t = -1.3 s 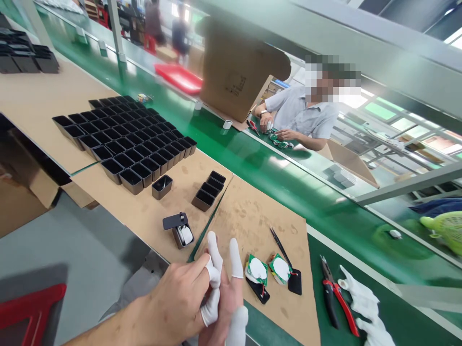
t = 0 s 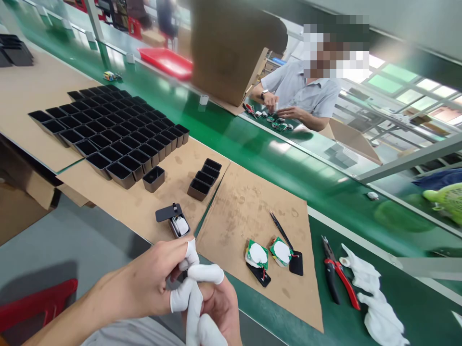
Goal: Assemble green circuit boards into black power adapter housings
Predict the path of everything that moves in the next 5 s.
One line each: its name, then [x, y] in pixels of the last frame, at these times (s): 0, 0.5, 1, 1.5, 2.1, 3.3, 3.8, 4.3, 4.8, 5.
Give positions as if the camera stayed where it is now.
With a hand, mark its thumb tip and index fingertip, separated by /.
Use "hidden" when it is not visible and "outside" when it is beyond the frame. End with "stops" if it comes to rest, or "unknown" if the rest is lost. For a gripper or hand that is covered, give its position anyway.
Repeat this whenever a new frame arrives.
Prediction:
left hand: [185, 280]/[178, 279] [166, 234]/[165, 232] [160, 225]/[174, 218] [160, 224]/[175, 226] [176, 233]/[175, 212] [167, 230]/[170, 214] [168, 230]/[173, 212] [166, 229]/[173, 212] [166, 229]/[172, 217] [166, 229]/[173, 213]

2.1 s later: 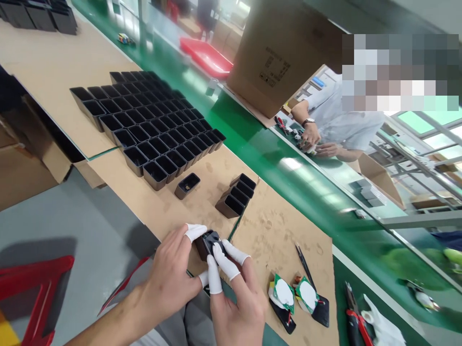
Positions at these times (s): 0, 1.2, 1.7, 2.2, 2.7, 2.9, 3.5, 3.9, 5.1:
left hand: [202, 257]/[206, 234] [193, 252]/[203, 238] [194, 251]/[205, 235] [192, 250]/[205, 235] [193, 251]/[204, 241] [193, 251]/[205, 236] [192, 249]/[203, 232] [198, 248]/[201, 235] [202, 244]/[202, 238]
right hand: [215, 264]/[211, 247] [213, 264]/[209, 242] [211, 262]/[203, 244] [208, 262]/[202, 243] [210, 266]/[202, 249] [209, 263]/[203, 247] stops

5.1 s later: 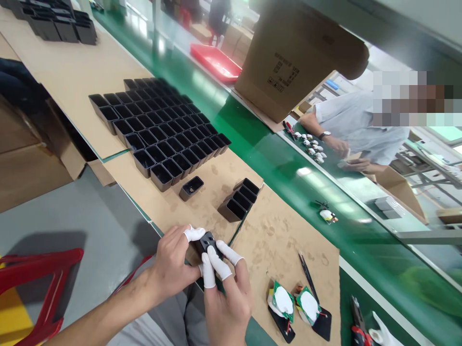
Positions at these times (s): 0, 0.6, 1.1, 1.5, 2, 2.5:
left hand: [202, 245]/[203, 239] [198, 247]/[205, 241] [197, 245]/[206, 244] [198, 248]/[206, 240] [193, 251]/[200, 239] [193, 253]/[200, 239]

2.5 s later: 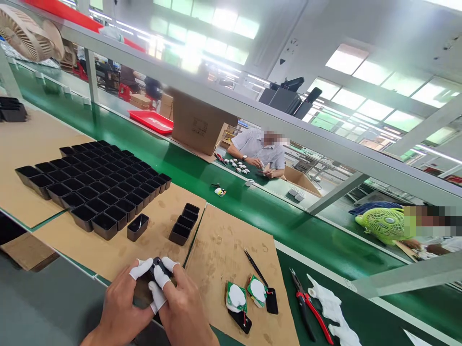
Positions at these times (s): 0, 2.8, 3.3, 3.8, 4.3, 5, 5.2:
black power adapter housing with circuit board and plug cap: [153, 272] [206, 275] [205, 278] [207, 277] [204, 276] stops
left hand: [148, 282]/[150, 263] [217, 270]/[221, 259] [205, 268]/[209, 270] [202, 270]/[203, 265] [195, 270]/[204, 264] [200, 268]/[205, 269] [200, 266]/[205, 268]
right hand: [156, 281]/[150, 269] [210, 286]/[208, 272] unknown

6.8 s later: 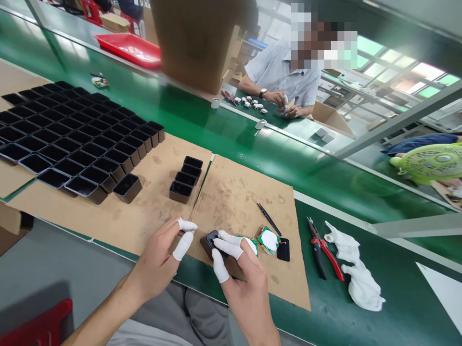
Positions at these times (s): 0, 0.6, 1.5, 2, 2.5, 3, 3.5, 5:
black power adapter housing with circuit board and plug cap: [210, 244] [213, 247] [209, 245] [210, 245] [210, 254] [222, 259] [235, 272] [217, 253]
left hand: [190, 230]/[197, 234] [200, 254]/[217, 235] [207, 244]/[220, 240] [207, 239]/[218, 236] [200, 231]/[208, 219] [173, 226]/[191, 222] [156, 278]/[199, 253] [206, 257]/[217, 245]
right hand: [218, 251]/[211, 239] [219, 261]/[212, 240] [219, 260]/[211, 243] [217, 261]/[208, 247] [217, 265]/[214, 252] [236, 260]/[237, 250] [251, 271]/[251, 261] [222, 267]/[218, 255]

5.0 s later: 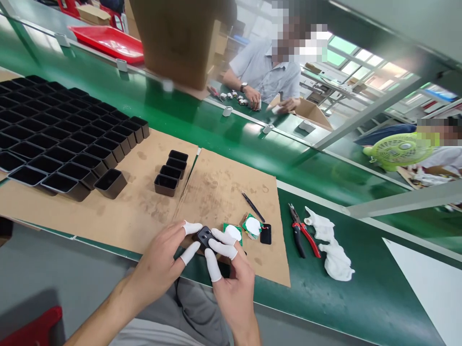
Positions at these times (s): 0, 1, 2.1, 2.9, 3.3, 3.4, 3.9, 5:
black power adapter housing with circuit board and plug cap: [204, 238] [200, 237] [205, 230] [204, 231] [195, 234] [195, 235] [195, 239] [231, 250]
left hand: [194, 243]/[204, 232] [186, 241]/[203, 232] [175, 233]/[184, 218] [185, 244]/[204, 230] [177, 244]/[196, 241] [175, 243]/[196, 240] [180, 244]/[203, 230] [174, 235]/[175, 212]
right hand: [209, 250]/[204, 240] [214, 256]/[198, 236] [211, 246]/[203, 229] [210, 242]/[199, 231] [204, 252]/[192, 235] [201, 251]/[189, 234] [204, 258]/[197, 236] [244, 252]/[232, 235]

